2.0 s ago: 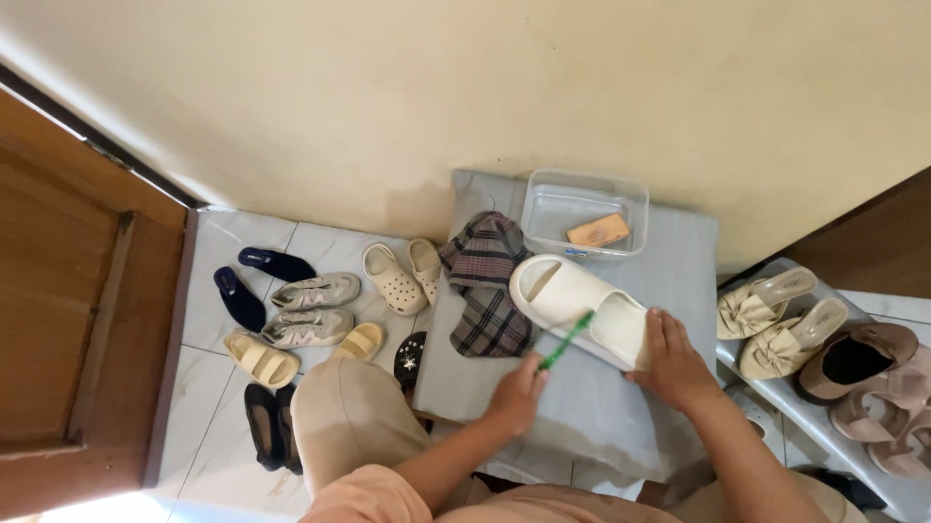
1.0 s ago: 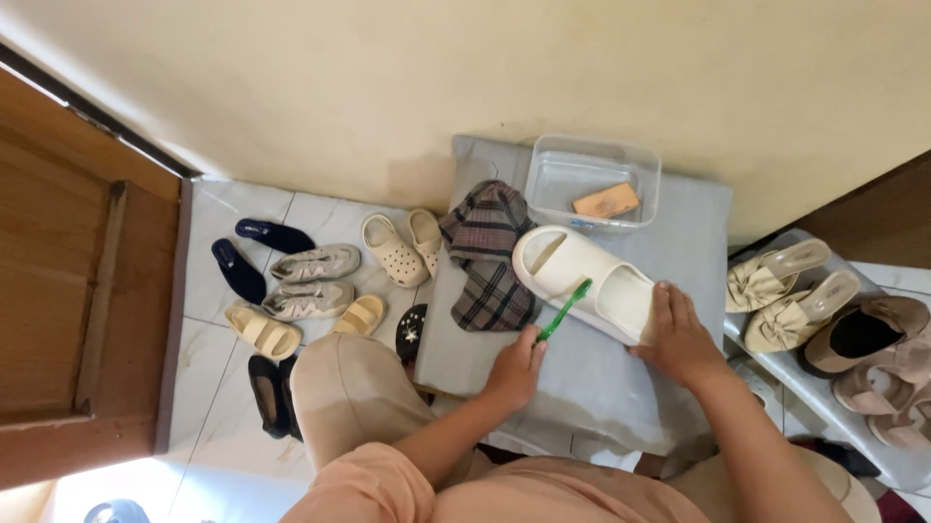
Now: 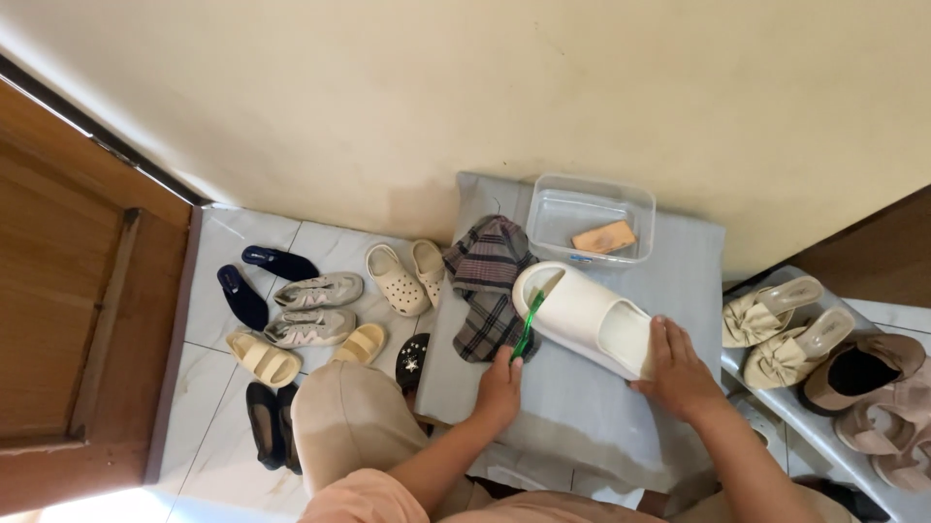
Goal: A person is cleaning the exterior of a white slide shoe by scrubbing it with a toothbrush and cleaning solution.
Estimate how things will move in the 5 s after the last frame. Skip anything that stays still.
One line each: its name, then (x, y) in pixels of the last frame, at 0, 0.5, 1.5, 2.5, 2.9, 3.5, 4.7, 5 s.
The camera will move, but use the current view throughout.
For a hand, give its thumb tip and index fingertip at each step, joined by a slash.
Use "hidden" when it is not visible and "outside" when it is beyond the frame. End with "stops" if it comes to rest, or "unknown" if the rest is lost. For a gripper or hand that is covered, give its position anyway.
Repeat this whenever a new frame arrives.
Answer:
green toothbrush: (528, 324) (543, 333) (540, 320) (557, 310) (550, 293) (555, 290) (559, 220) (557, 233)
left hand: (515, 359)/(516, 368) (528, 369)/(525, 374) (530, 356)/(530, 352) (537, 332)/(526, 342) (531, 311)/(520, 318) (534, 297)/(522, 305) (551, 205)/(537, 206) (537, 229)/(536, 224)

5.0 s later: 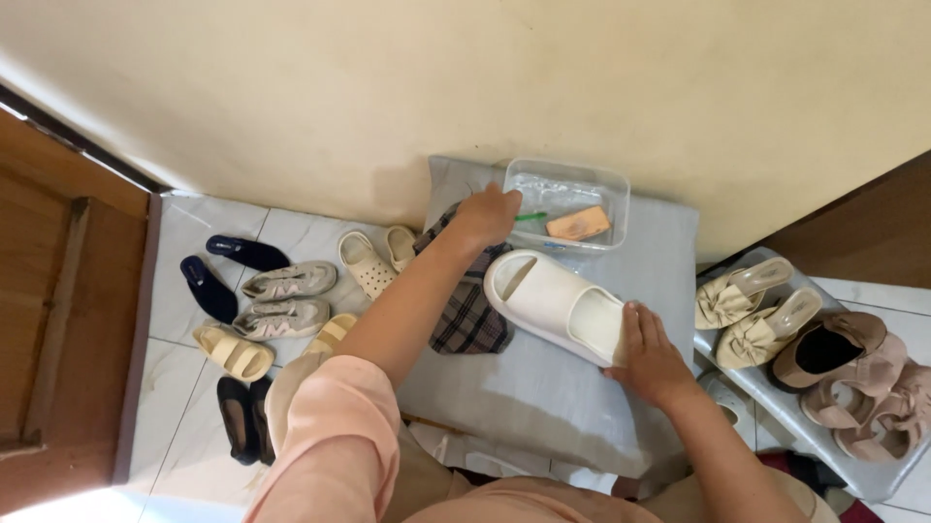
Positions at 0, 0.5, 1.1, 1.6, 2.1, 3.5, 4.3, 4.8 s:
green toothbrush: (528, 216) (535, 192) (513, 215) (507, 223) (516, 281) (529, 281) (516, 280) (526, 294)
left hand: (507, 213)/(507, 208) (507, 215)/(507, 198) (476, 251)/(494, 221) (477, 269)/(491, 236) (487, 308)/(502, 290) (500, 305)/(519, 291) (486, 305)/(504, 292) (489, 314)/(511, 297)

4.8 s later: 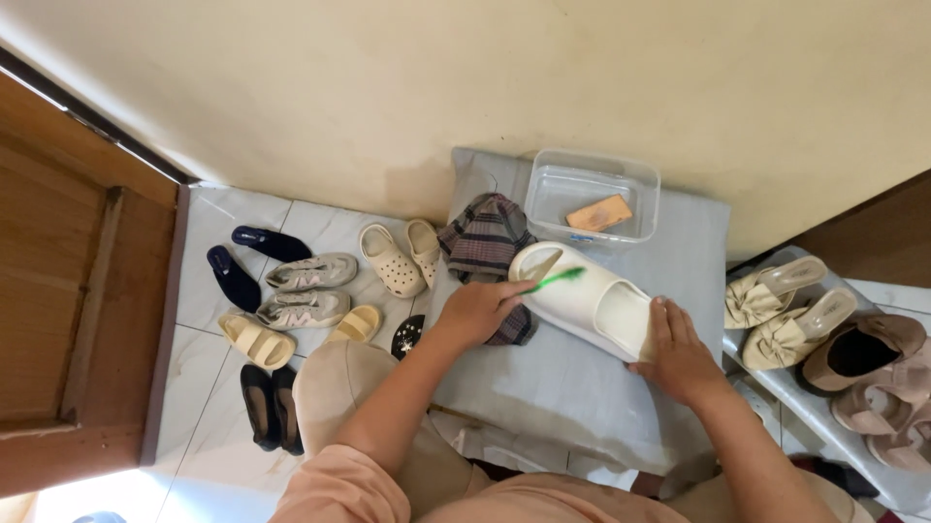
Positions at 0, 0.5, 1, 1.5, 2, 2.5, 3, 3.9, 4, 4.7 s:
green toothbrush: (553, 280) (572, 293) (554, 281) (540, 275) (576, 297) (556, 278) (549, 277) (537, 271) (550, 287) (525, 258)
left hand: (515, 299)/(538, 283) (528, 316)/(545, 297) (522, 315)/(539, 294) (511, 311)/(527, 288) (533, 328)/(554, 304) (524, 310)/(540, 288) (517, 306)/(532, 285) (507, 303)/(523, 281) (515, 311)/(532, 290) (503, 298)/(511, 274)
right hand: (629, 363)/(659, 300) (629, 362)/(659, 300) (630, 363)/(660, 298) (634, 363)/(661, 299) (631, 363)/(659, 298) (632, 363)/(660, 300) (634, 360)/(662, 301) (718, 291)/(806, 263) (696, 297)/(761, 264) (636, 317)/(663, 285)

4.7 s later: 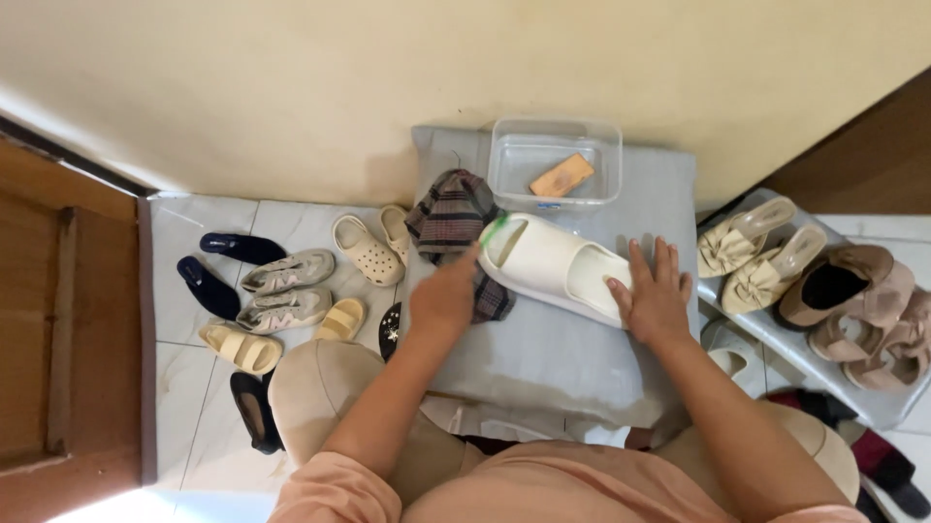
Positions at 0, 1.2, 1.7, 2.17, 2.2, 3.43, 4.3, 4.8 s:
green toothbrush: (490, 232) (495, 258) (490, 235) (490, 249) (487, 259) (492, 231) (490, 260) (483, 233)
left hand: (472, 275)/(479, 251) (468, 269)/(487, 257) (459, 258)/(470, 251) (463, 260)/(476, 250) (464, 264)/(478, 253) (461, 252)/(476, 240) (469, 260)/(485, 249) (451, 248)/(465, 242)

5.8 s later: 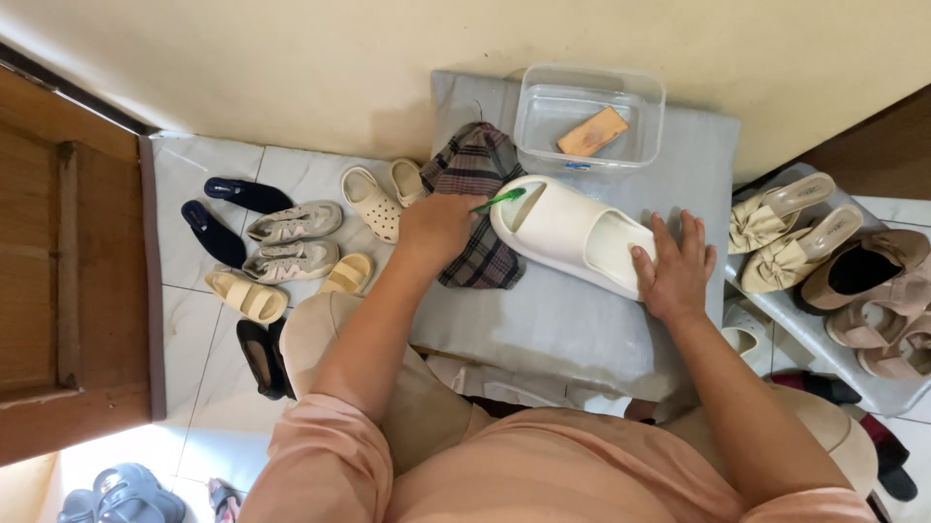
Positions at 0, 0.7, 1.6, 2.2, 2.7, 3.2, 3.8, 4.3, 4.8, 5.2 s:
green toothbrush: (498, 199) (545, 198) (535, 198) (556, 217) (531, 198) (546, 216) (529, 204) (557, 241) (543, 241) (535, 261)
white slide shoe: (577, 237) (580, 238) (582, 237) (576, 238) (578, 236) (576, 238) (576, 239) (576, 241) (576, 242) (570, 273)
left hand: (472, 213)/(479, 206) (515, 224)/(534, 207) (510, 218)/(529, 202) (516, 239)/(537, 220) (503, 224)/(522, 206) (512, 236)/(535, 216) (498, 226)/(518, 209) (522, 269)/(541, 248) (517, 284)/(526, 249) (509, 296)/(522, 262)
right hand: (634, 249)/(655, 219) (634, 249)/(654, 218) (634, 248)/(654, 217) (634, 248)/(654, 217) (634, 248)/(654, 217) (633, 248)/(654, 217) (633, 247)/(653, 216) (633, 247)/(653, 218) (629, 257)/(653, 229) (610, 303)/(637, 291)

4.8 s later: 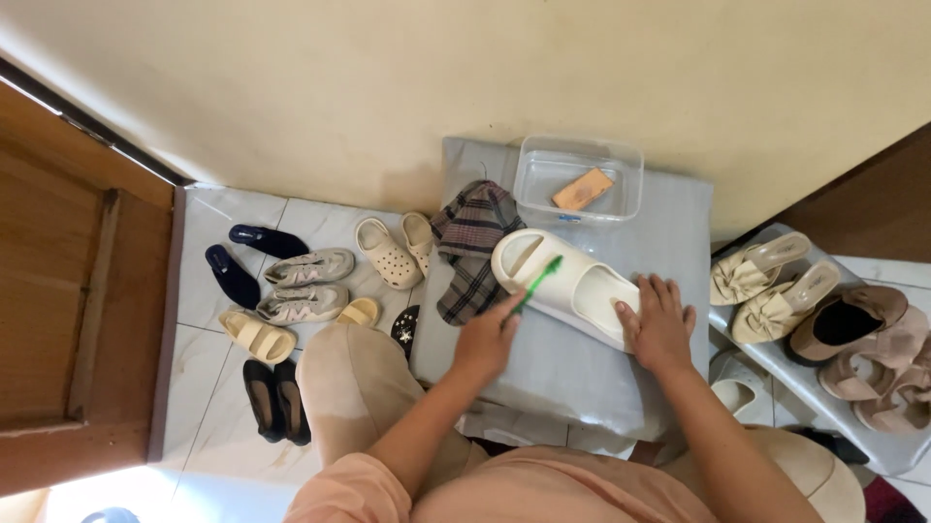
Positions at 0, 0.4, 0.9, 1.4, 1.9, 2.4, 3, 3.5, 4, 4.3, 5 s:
green toothbrush: (537, 283) (530, 302) (540, 310) (523, 287) (543, 304) (536, 298) (539, 303) (525, 293) (513, 280) (524, 294) (527, 293)
white slide shoe: (570, 289) (564, 317) (560, 316) (566, 315) stops
left hand: (514, 321)/(522, 290) (506, 334)/(518, 303) (515, 333)/(506, 351) (506, 315)/(496, 338) (517, 319)/(505, 343) (512, 315)/(498, 337) (517, 318)/(500, 341) (507, 313)/(489, 337) (494, 301)/(480, 325) (501, 306)/(487, 333) (502, 306)/(486, 332)
right hand: (618, 303)/(640, 279) (601, 345)/(628, 335) (580, 359)/(618, 309) (627, 324)/(652, 294) (622, 321)/(648, 294) (618, 320)/(643, 296) (607, 321)/(634, 297) stops

